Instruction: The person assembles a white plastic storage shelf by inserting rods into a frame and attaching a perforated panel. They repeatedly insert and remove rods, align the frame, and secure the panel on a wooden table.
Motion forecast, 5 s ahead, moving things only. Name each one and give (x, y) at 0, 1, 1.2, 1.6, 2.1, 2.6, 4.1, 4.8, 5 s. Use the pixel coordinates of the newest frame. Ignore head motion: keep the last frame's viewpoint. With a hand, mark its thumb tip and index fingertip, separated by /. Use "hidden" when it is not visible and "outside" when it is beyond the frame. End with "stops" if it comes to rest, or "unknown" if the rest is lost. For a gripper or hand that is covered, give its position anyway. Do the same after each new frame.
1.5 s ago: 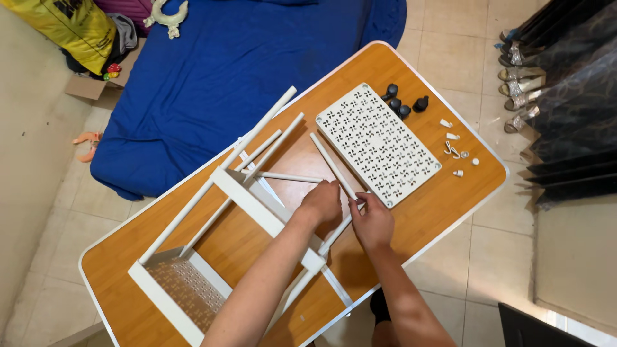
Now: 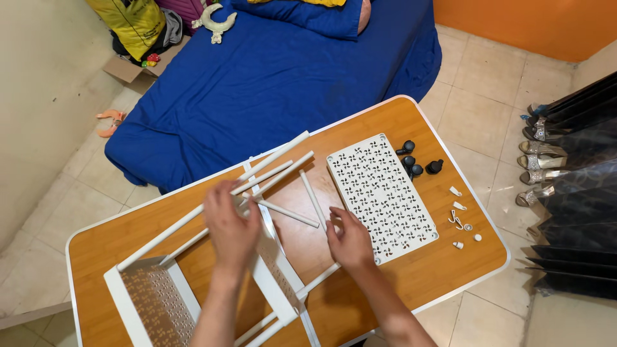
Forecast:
white plastic shelf frame: (207, 280) (214, 280) (216, 279) (215, 279) (218, 281) (218, 280) (222, 280) (222, 283) (224, 284)
white plastic rod: (313, 200) (319, 216) stops
white plastic rod: (270, 159) (295, 165) (296, 163) (298, 168) (300, 170) (299, 175) (306, 176) (300, 184) (300, 184)
left hand: (251, 200)/(240, 182) (254, 193)/(253, 183) (257, 194)/(252, 187) (256, 196)/(254, 190) (257, 200)/(254, 193) (258, 203)/(257, 193) (264, 204)/(260, 194) stops
right hand: (329, 225)/(333, 210) (261, 184)/(259, 180) (265, 184)/(261, 180) (263, 186)/(261, 186) (262, 191)/(259, 190) (263, 190)/(261, 193) (264, 190)/(264, 195) (273, 216)/(277, 216) (291, 248)/(292, 242)

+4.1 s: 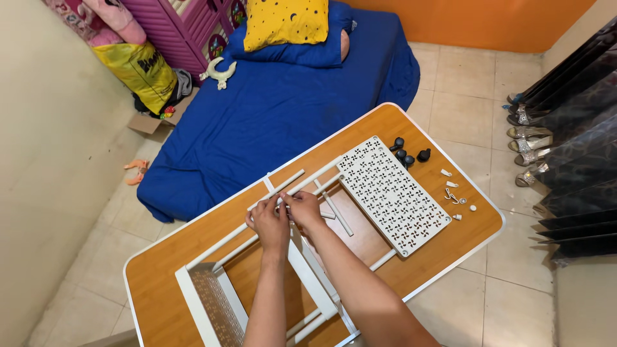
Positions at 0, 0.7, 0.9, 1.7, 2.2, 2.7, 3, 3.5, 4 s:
white plastic shelf frame: (255, 280) (255, 284) (256, 285) (257, 302) (255, 299) stops
white plastic rod: (314, 175) (311, 182) (311, 182) (304, 186) (305, 185) stops
left hand: (284, 202)/(279, 195) (284, 203)/(280, 197) (284, 204)/(280, 198) (291, 245)/(258, 234) (292, 250)/(256, 238) (296, 251)/(260, 240) (295, 250)/(260, 240) (295, 250)/(261, 239) (297, 246)/(261, 233)
right hand: (282, 193)/(282, 198) (293, 212)/(295, 214) (312, 235)/(312, 231) (306, 215)/(300, 201) (291, 213)/(273, 201) (287, 203)/(285, 203) (289, 211)/(285, 202) (280, 213)/(292, 205) (283, 207)/(283, 204)

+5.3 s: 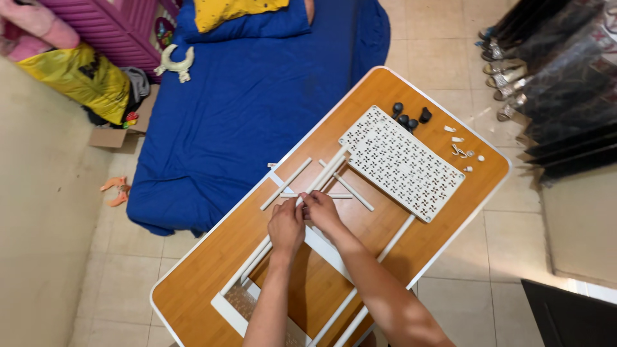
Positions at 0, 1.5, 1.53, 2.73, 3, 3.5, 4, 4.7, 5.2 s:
white plastic shelf frame: (289, 284) (299, 274) (299, 274) (295, 279) (297, 281) (296, 284) (297, 297) (290, 307) (301, 310)
white plastic rod: (323, 175) (335, 165) (334, 165) (330, 177) (333, 174) (355, 189) (376, 211) (389, 235) (389, 235)
left hand: (300, 205)/(299, 201) (299, 204)/(297, 201) (299, 204)/(297, 201) (301, 204)/(299, 202) (303, 203)/(299, 203) (303, 203)/(299, 207) (310, 226)/(301, 215) (345, 268)/(295, 259) (345, 272)/(299, 260)
right hand: (304, 193)/(301, 199) (313, 180)/(301, 186) (313, 180)/(301, 186) (315, 183)/(303, 187) (315, 181)/(306, 184) (348, 213)/(349, 201) (380, 221)/(376, 211) (411, 239)/(398, 231) (398, 261)/(381, 258)

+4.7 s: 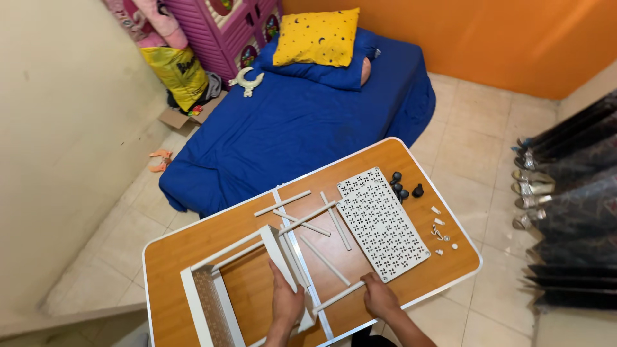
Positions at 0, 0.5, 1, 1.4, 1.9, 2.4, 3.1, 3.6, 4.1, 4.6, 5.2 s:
white plastic shelf frame: (246, 294) (253, 300) (246, 298) (247, 295) (244, 296) (240, 298) (232, 307) (227, 309) (226, 304) (223, 300) (228, 289)
white plastic rod: (342, 294) (349, 297) (349, 297) (349, 297) (349, 297) (349, 297) (334, 304) (325, 309) (325, 312) (324, 307) (327, 302)
white plastic rod: (294, 262) (294, 262) (294, 262) (300, 263) (297, 261) (300, 258) (336, 247) (332, 251) stops
left hand: (301, 285)/(266, 260) (299, 288)/(268, 262) (299, 287)/(267, 262) (301, 288)/(271, 261) (298, 290)/(268, 264) (291, 294)/(263, 268) (278, 297)/(251, 271) (276, 296)/(251, 270) (279, 295)/(254, 266) (277, 294)/(251, 265) (284, 292)/(258, 262)
right hand: (370, 291)/(363, 280) (352, 305)/(340, 297) (329, 293)/(323, 276) (321, 307)/(308, 286) (317, 302)/(307, 282) (322, 296)/(316, 284) (345, 286)/(351, 269) (341, 305)/(338, 300) (344, 309)/(342, 303) (340, 310)/(337, 299) (335, 308)/(333, 299)

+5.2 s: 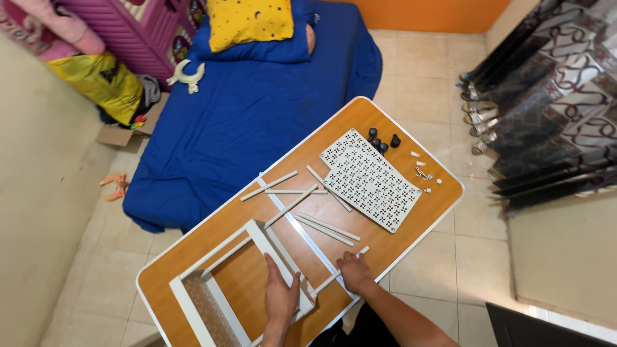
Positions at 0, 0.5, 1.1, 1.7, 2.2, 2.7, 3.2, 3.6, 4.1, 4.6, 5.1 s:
white plastic shelf frame: (241, 289) (250, 258) (254, 254) (251, 258) (244, 257) (234, 266) (224, 269) (235, 275) stops
white plastic rod: (324, 231) (324, 231) (324, 231) (324, 231) (324, 231) (324, 231) (324, 231) (324, 231) (324, 231) (324, 231) (333, 217)
white plastic rod: (341, 270) (347, 259) (347, 261) (348, 259) (347, 250) (356, 258) (356, 254) (359, 247) (343, 232) (329, 224) (328, 226)
left hand: (298, 274)/(263, 253) (319, 279)/(317, 259) (319, 261)/(311, 244) (322, 282)/(317, 274) (315, 292)/(315, 286) (322, 292)/(318, 289) (318, 286)/(316, 285) (322, 253)/(319, 249) (311, 236)/(305, 232) (331, 242)/(319, 236) (341, 246)/(326, 238)
right hand: (347, 274)/(342, 267) (326, 284)/(324, 279) (325, 290)/(318, 287) (322, 291)/(319, 287) (323, 278)/(319, 275) (323, 270)/(322, 270) (331, 267)/(320, 262) (334, 252)/(334, 245) (367, 249)/(360, 237) (361, 237)/(350, 221) (361, 239)/(352, 224)

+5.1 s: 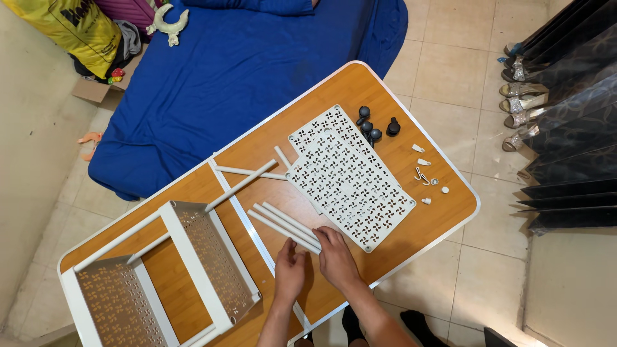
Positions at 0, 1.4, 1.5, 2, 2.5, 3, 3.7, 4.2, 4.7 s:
white plastic shelf frame: (160, 281) (160, 281) (157, 295) (165, 292) (171, 295) (167, 311) (163, 327) (154, 329) (148, 334)
white plastic rod: (286, 225) (293, 213) (293, 213) (300, 208) (306, 205) (303, 202) (311, 207) stops
white plastic rod: (282, 231) (290, 214) (292, 213) (299, 208) stops
white plastic rod: (292, 222) (301, 210) (301, 209) (309, 205) (314, 201) (310, 198) (319, 206) stops
left hand: (302, 253)/(288, 239) (232, 297)/(203, 276) (231, 296)/(186, 277) (226, 297)/(181, 271) (228, 312)/(184, 283) (229, 330)/(203, 303) outside/(196, 338) (217, 312)/(195, 291) (218, 294)/(211, 287)
right hand: (325, 250)/(315, 230) (309, 247)/(308, 232) (310, 244)/(309, 231) (314, 242)/(310, 231) (315, 246)/(313, 230) (317, 240)/(313, 223) (302, 263)/(290, 244) (305, 272)/(304, 263) (300, 283)/(302, 278)

